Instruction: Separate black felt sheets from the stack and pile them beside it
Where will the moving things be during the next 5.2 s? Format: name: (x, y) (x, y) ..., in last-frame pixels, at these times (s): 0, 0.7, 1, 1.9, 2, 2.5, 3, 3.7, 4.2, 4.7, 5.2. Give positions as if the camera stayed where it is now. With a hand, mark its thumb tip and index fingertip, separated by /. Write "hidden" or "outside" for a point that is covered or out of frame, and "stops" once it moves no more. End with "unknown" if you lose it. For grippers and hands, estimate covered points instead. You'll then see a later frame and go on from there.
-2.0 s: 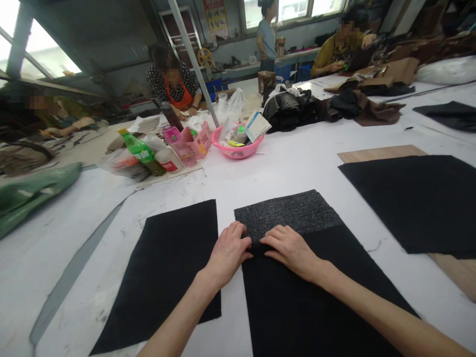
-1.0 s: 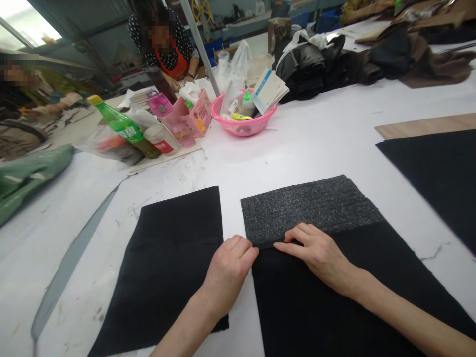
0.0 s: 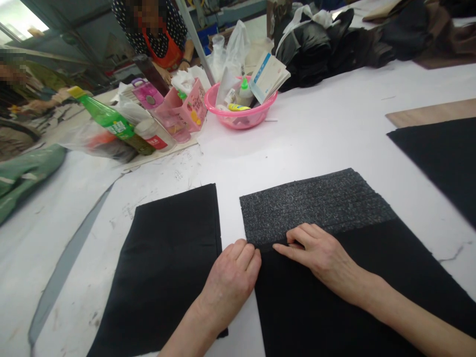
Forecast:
black felt sheet: (351, 302) (351, 303) (352, 303) (353, 305) (354, 306) (354, 310) (355, 310) (358, 307) (359, 304) (363, 304) (366, 305)
left hand: (257, 258)/(261, 255) (255, 257)/(261, 255) (254, 259)/(262, 253) (253, 259)/(261, 253) (253, 260)/(260, 253) (243, 266)/(251, 253) (255, 272)/(259, 250) (269, 272)/(273, 249) (268, 274)/(277, 247) (271, 275)/(281, 247) (273, 272)/(286, 245)
right hand: (290, 251)/(275, 248) (289, 251)/(272, 246) (289, 251)/(271, 246) (289, 250)/(271, 245) (289, 250)/(271, 245) (288, 249)/(272, 246) (288, 249)/(272, 246) (299, 248)/(287, 246) (298, 246)/(287, 245) (324, 241)/(307, 239) (323, 240)/(306, 237)

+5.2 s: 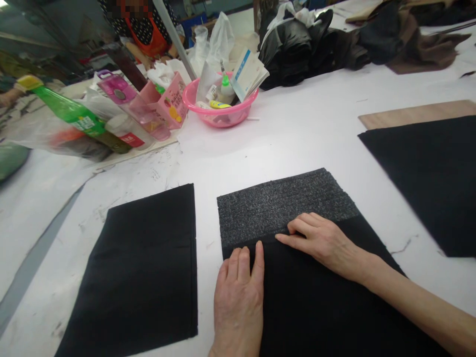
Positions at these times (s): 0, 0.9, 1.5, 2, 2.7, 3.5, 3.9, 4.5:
black felt sheet: (324, 299) (331, 299) (331, 298) (332, 294) (334, 287) (336, 279) stops
left hand: (245, 272)/(259, 245) (263, 260)/(278, 240) (268, 256)/(285, 235) (279, 250)/(294, 231) (286, 247)/(306, 227) (298, 240)/(317, 222) (300, 240)/(320, 223) (303, 240)/(325, 224)
right hand: (292, 239)/(276, 237) (317, 229)/(302, 231) (317, 232)/(302, 232) (330, 227)/(316, 227) (342, 225)/(325, 224) (359, 218)/(343, 217) stops

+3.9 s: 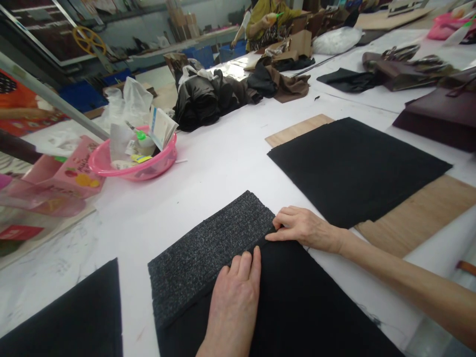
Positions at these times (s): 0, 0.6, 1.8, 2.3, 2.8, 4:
black felt sheet: (271, 307) (272, 305) (273, 293) (273, 292) (271, 303) (271, 321)
left hand: (241, 277)/(256, 249) (243, 277)/(259, 248) (249, 266)/(266, 242) (252, 262)/(269, 237) (273, 256)/(278, 229) outside/(190, 311)
right hand: (279, 235)/(268, 238) (279, 234)/(268, 238) (285, 223)/(280, 228) (286, 226)/(281, 229) (292, 230)/(282, 229) (299, 233)/(280, 227)

